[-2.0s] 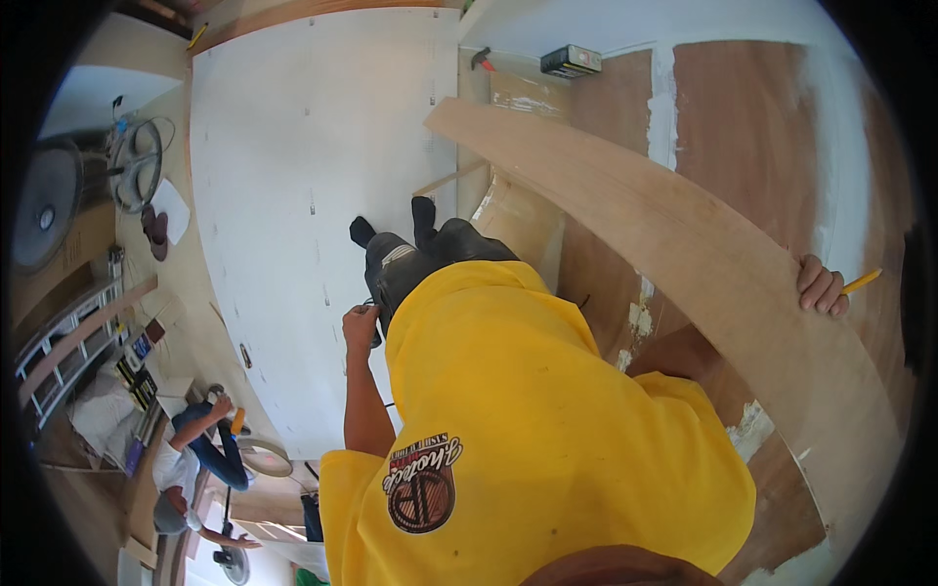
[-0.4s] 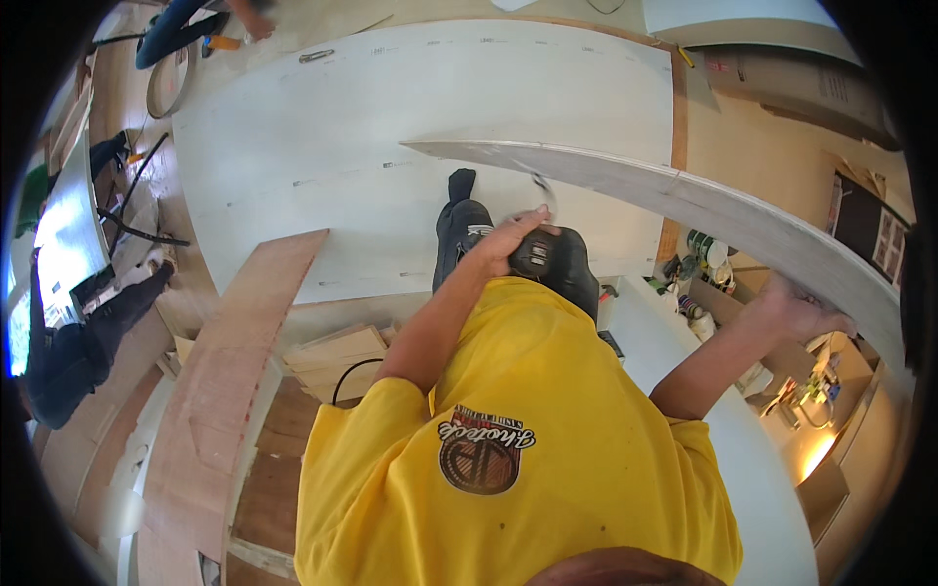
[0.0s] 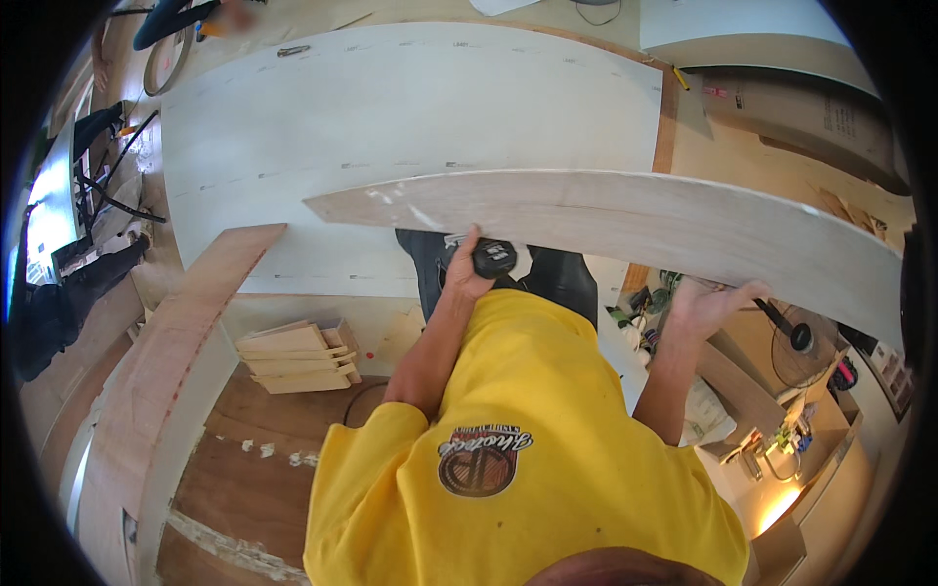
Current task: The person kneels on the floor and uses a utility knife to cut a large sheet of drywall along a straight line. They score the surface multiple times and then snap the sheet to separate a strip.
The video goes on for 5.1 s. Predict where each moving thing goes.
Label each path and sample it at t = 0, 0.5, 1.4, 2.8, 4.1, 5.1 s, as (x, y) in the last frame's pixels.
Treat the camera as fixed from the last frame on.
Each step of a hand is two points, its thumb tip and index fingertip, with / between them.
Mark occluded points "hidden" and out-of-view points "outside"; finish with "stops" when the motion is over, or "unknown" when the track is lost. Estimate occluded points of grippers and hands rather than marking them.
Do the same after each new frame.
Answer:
long plywood strip: (616, 212) (601, 253) (563, 241) (497, 176) (537, 138) (558, 134)
black tape measure: (494, 258) (452, 265) (418, 236) (471, 205) hidden hidden
yellow pencil: hidden hidden hidden (580, 213) (657, 177) (677, 173)
left hand: (468, 224)/(490, 224) (444, 235)/(454, 232) (425, 210)/(431, 211) (471, 186)/(469, 188) (423, 177)/(418, 182) (452, 127)/(419, 132)
right hand: (755, 274)/(756, 246) (633, 278)/(631, 263) (557, 237)/(553, 230) (587, 209)/(583, 209) (639, 179)/(648, 176) (657, 165)/(663, 168)

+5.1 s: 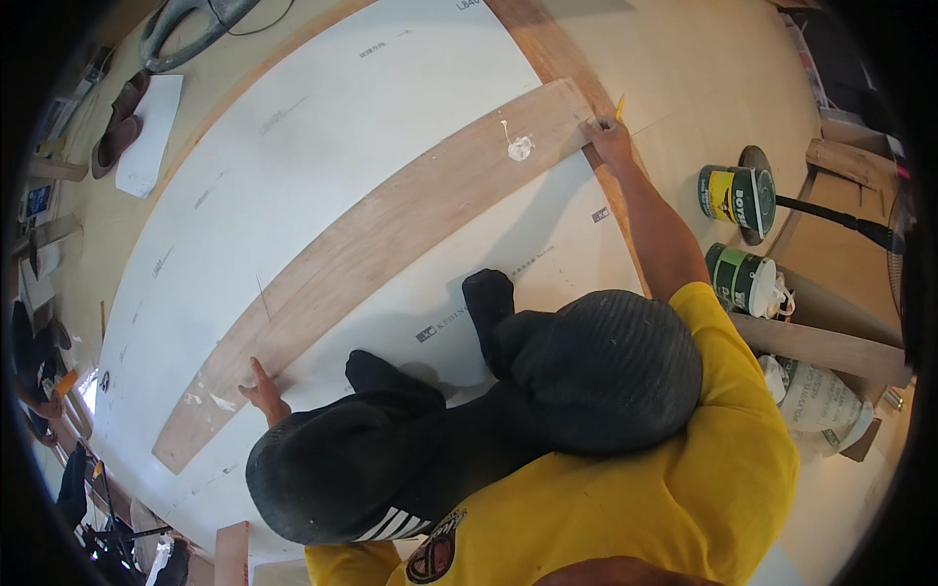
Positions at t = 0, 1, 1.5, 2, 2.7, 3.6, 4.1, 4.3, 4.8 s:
long plywood strip: (374, 242) (392, 240) (394, 241) (339, 286) (300, 288) (313, 294) stops
yellow pencil: (619, 110) (621, 115) (621, 116) (642, 88) (666, 55) (643, 93) (634, 88) stops
left hand: (254, 359)/(239, 386) (261, 370)/(252, 396) (262, 372)/(252, 398) (254, 404)/(261, 391) (218, 356)/(233, 364) (236, 384)/(248, 384) (238, 384)/(253, 394) stops
right hand: (579, 124)/(592, 121) (593, 128)/(598, 126) (593, 130)/(600, 129) (622, 114)/(624, 116) (648, 63)/(644, 60) (614, 106)/(622, 105) (603, 104)/(609, 103) stops

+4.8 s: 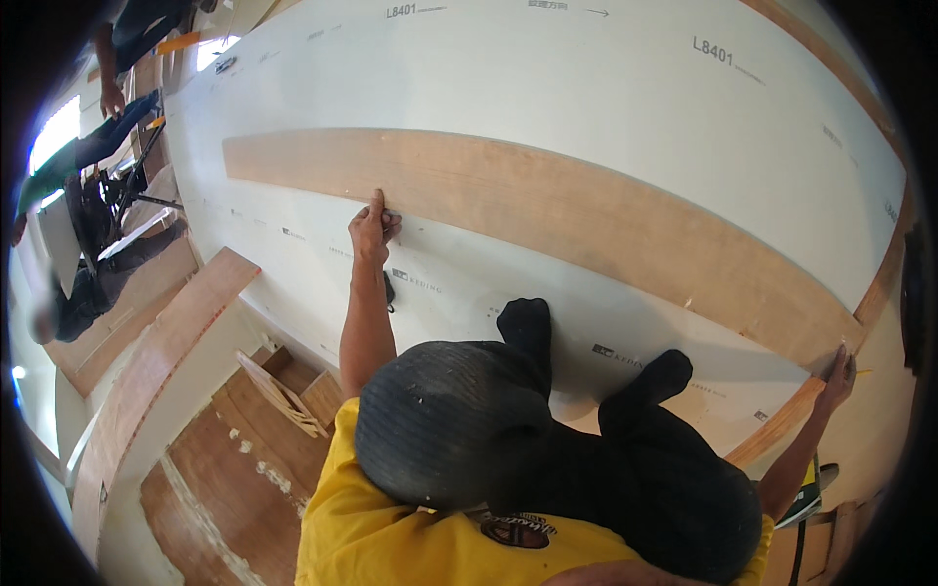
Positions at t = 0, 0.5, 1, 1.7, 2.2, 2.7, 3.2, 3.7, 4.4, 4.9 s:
long plywood strip: (550, 201) (548, 206) (602, 235) (686, 264) (684, 264) (681, 262) (679, 261) (681, 258) (672, 254) (649, 250)
yellow pencil: (862, 371) (862, 374) (862, 376) (861, 380) (861, 376) (861, 375) (861, 375) (861, 377) (825, 242) hidden
left hand: (379, 191)/(384, 210) (377, 194)/(388, 209) (372, 215)/(373, 210) (367, 198)/(372, 216) (365, 200)/(371, 216) (365, 199)/(370, 217) (362, 200)/(368, 218) (364, 197)/(364, 214) (573, 231)/(587, 218) (620, 259)/(639, 252)
right hand: (843, 350)/(846, 352) (843, 355)/(844, 353) (832, 359)/(831, 359) (840, 357)/(841, 358) (840, 356)/(840, 357) (840, 357)/(841, 356) (840, 355)/(840, 357) (839, 352)/(840, 358) (794, 268)/(795, 246) unknown

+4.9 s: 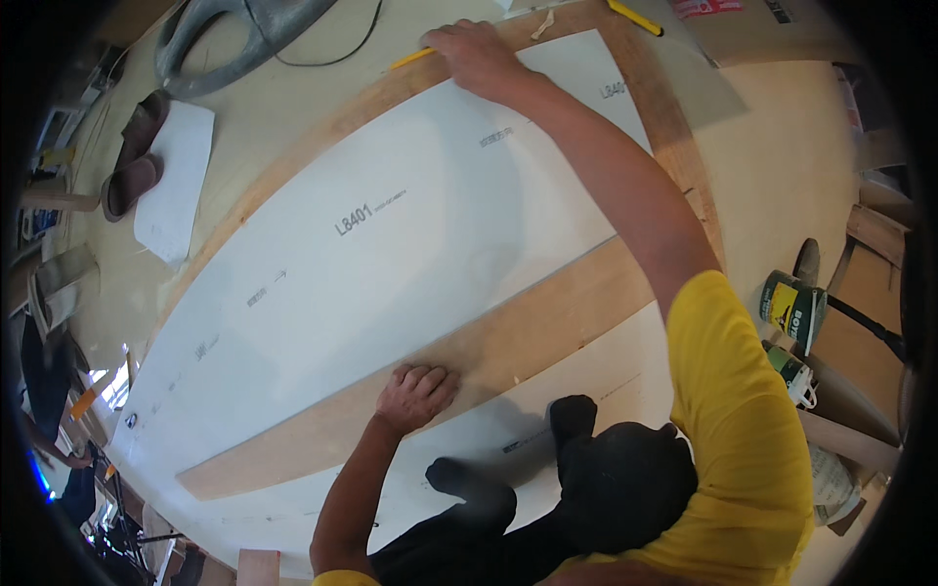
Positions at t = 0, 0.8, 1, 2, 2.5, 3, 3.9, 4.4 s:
long plywood strip: (462, 366) (390, 404) (443, 379) (456, 365) (452, 368) (465, 350) (492, 342) (488, 346)
yellow pencil: (412, 59) (370, 35) stops
yellow utility knife: (635, 16) (642, 16) (640, 22) (511, 354) (508, 357) (708, 232) (715, 227) (719, 227)
left hand: (450, 392)/(454, 377) (458, 387)/(468, 374) (453, 393)/(460, 379) (447, 390)/(451, 372) (441, 372)/(421, 359) (432, 370)/(396, 357) (388, 406)/(364, 439) (386, 411)/(363, 440)
right hand: (453, 57)/(428, 44) (646, 27)/(653, 14) (650, 38)/(660, 29) (523, 360)/(515, 340) (518, 348)/(512, 330) (675, 224)/(690, 215) (687, 221)/(694, 215) (694, 217)/(696, 212)

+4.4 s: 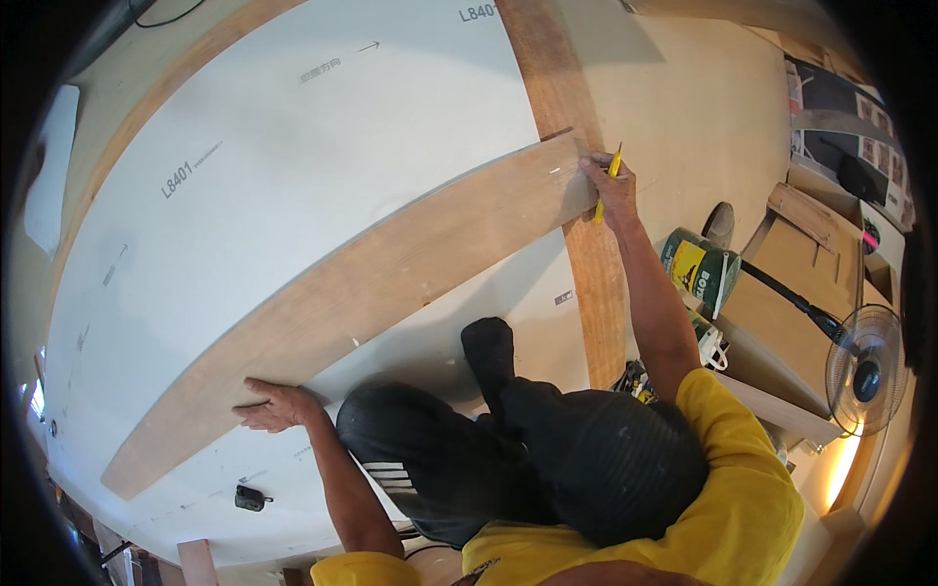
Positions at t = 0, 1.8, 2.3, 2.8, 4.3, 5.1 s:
long plywood strip: (331, 305) (219, 397) (250, 388) (202, 398) (181, 422) (178, 426)
yellow utility knife: (611, 173) (144, 232) (148, 247) (130, 277) (124, 326) (126, 325)
left hand: (245, 381)/(234, 413) (285, 360)/(263, 399) (293, 366)/(266, 404) (292, 343)/(271, 377) (138, 427)/(165, 461) (136, 428)/(166, 464)
right hand: (582, 162)/(587, 157) (177, 236)/(167, 223) (153, 231)/(133, 233) (138, 270)/(117, 277) (135, 308)/(112, 318) (136, 307)/(113, 318)

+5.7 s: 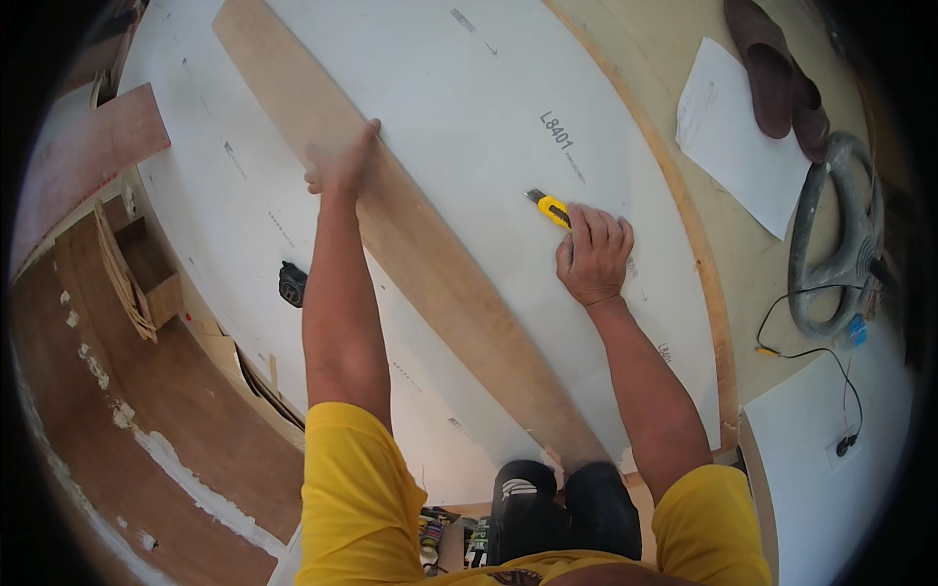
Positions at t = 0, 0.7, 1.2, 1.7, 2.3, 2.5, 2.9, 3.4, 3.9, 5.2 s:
long plywood strip: (388, 208) (389, 209) (391, 208) (402, 219) (399, 215) (393, 212) (417, 244) (445, 282) (448, 280) (528, 379)
yellow utility knife: (554, 209) (555, 208) (557, 207) (555, 205) (558, 204) (558, 206) (555, 199) (553, 191) (607, 240) (629, 481)
left hand: (377, 128)/(310, 153) (377, 126)/(304, 154) (376, 124)/(312, 155) (377, 122)/(309, 143) (372, 117)/(310, 128) (362, 117)/(310, 128) unknown

